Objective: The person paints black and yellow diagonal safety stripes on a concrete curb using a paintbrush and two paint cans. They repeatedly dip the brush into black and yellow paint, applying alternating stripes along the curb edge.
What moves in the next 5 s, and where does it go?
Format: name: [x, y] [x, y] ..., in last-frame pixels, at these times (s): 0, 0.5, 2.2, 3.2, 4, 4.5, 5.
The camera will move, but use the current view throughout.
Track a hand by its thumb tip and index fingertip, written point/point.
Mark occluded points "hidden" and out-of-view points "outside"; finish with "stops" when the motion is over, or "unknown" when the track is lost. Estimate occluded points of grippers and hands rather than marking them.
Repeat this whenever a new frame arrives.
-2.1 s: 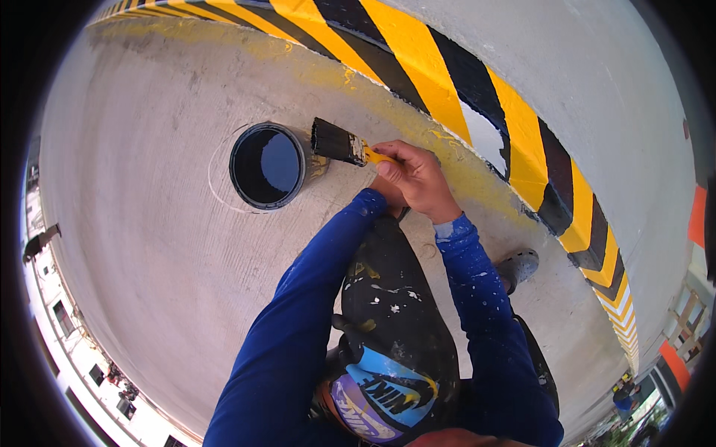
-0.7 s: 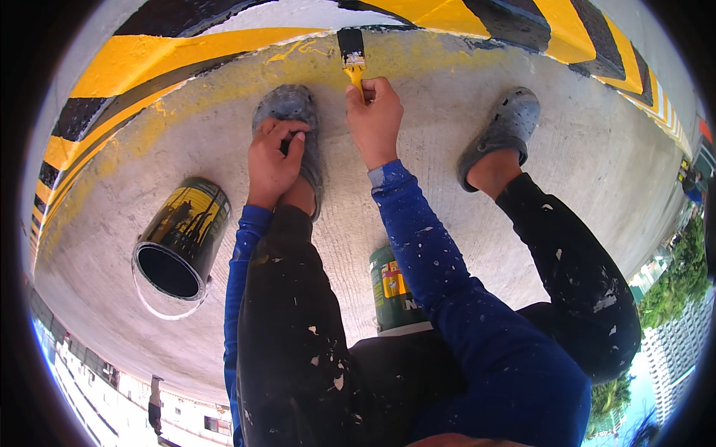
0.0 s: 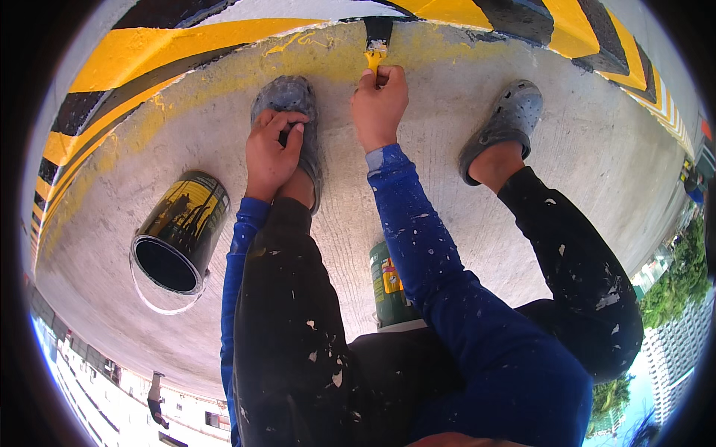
yellow-handled paintbrush: [376, 51] [355, 54] [354, 45] [368, 49] [348, 50] stops
right hand: [361, 73]/[369, 74] [350, 75]/[359, 77] [350, 68]/[356, 68] [357, 70]/[361, 73] [341, 74]/[348, 74] stops

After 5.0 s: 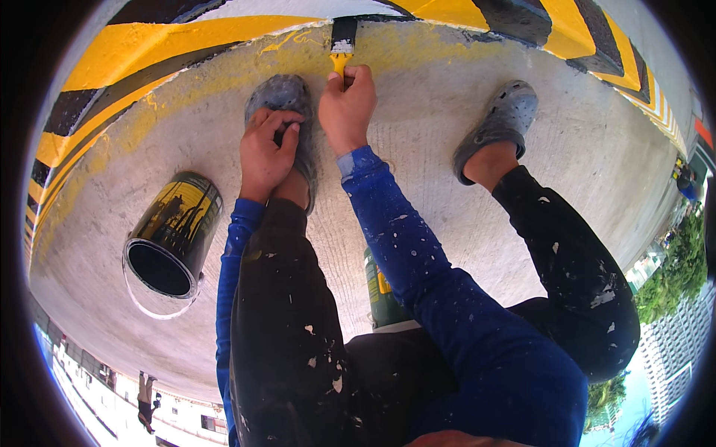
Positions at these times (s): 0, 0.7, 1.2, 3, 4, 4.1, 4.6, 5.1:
yellow-handled paintbrush: [341, 51] [338, 49] [343, 52] [265, 76] [157, 261] [155, 254] [133, 223] [146, 206]
left hand: [293, 127]/[297, 119] [294, 128]/[299, 121] [292, 127]/[297, 119] [305, 117]/[306, 109] [309, 89]/[308, 78] [314, 95]/[316, 89] [316, 93]/[317, 89] [320, 81]/[320, 74]
right hand: [334, 75]/[342, 74] [335, 74]/[343, 72] [334, 78]/[343, 76] [274, 131]/[279, 110] [144, 247]/[146, 243] [137, 237]/[138, 232] [116, 210]/[109, 204] [130, 193]/[127, 181]

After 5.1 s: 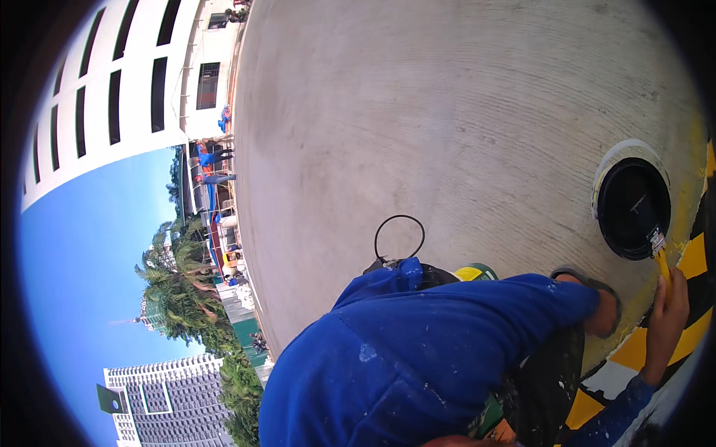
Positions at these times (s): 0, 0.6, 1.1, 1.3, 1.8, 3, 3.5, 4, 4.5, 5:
yellow-handled paintbrush: [658, 245] [651, 252] [634, 252] [637, 250] [642, 276] [580, 374] [582, 359] [581, 364] stops
right hand: [666, 281]/[672, 268] [643, 278]/[649, 274] [632, 280]/[623, 274] [630, 275]/[627, 268] [621, 303]/[633, 301] [570, 370]/[571, 369] [569, 360]/[569, 356] [570, 365]/[571, 361] [572, 367]/[572, 365] [575, 368]/[575, 365]

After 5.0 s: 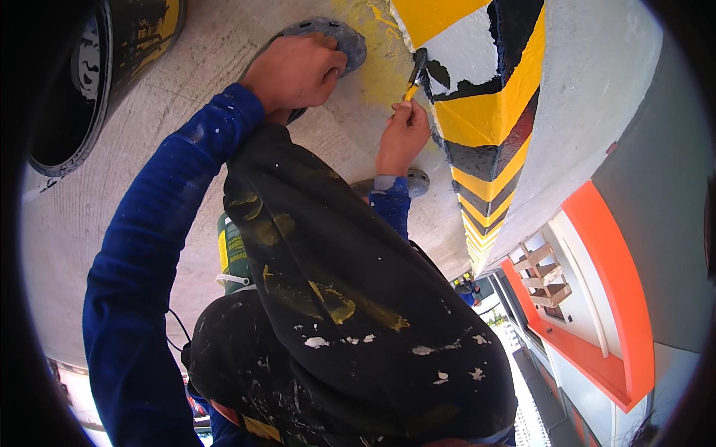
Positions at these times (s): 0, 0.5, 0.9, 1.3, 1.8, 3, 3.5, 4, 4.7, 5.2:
yellow-handled paintbrush: [414, 85] [415, 84] [415, 84] [417, 84] [419, 84] [423, 83] [426, 82] [428, 82] [430, 82] [433, 81]
right hand: [405, 103]/[403, 98] [406, 103]/[404, 97] [407, 103]/[405, 97] [409, 103]/[406, 97] [411, 103]/[407, 97] [415, 103]/[410, 97] [416, 103]/[414, 97] [418, 103]/[417, 96] stops

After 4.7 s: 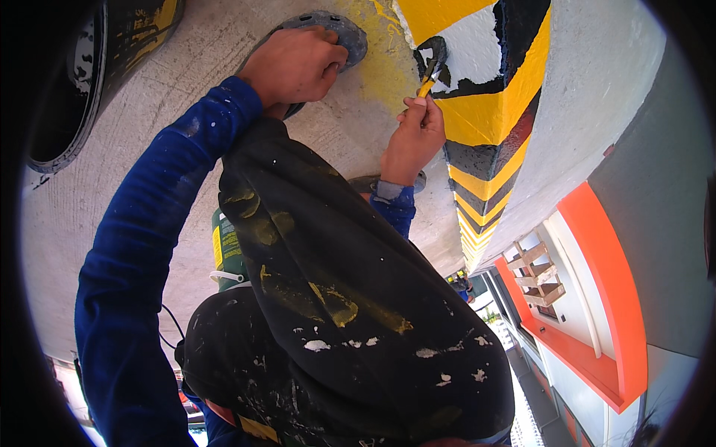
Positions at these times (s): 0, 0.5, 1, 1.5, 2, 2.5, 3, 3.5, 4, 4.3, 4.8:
yellow-handled paintbrush: [430, 79] [434, 78] [435, 78] [438, 78] [440, 78] [442, 77] [444, 77] [446, 77] [448, 77] [451, 77] [443, 84]
right hand: [421, 99]/[419, 93] [424, 100]/[421, 93] [426, 100]/[423, 93] [426, 101]/[426, 94] [428, 100]/[428, 93] [431, 100]/[428, 94] [432, 101]/[432, 93] [435, 101]/[431, 93] [438, 101]/[434, 94] [440, 101]/[436, 94] [428, 111]/[428, 104]

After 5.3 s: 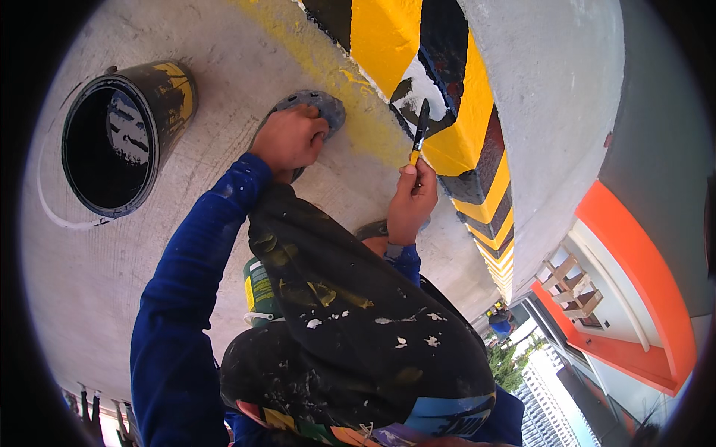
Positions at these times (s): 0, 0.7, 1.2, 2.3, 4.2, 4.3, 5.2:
yellow-handled paintbrush: [418, 142] [396, 132] [397, 129] [401, 125] [407, 127] stops
right hand: [406, 163]/[407, 156] [393, 151]/[392, 147] [395, 149]/[394, 144] [398, 148]/[398, 141] [402, 147]/[403, 141] stops

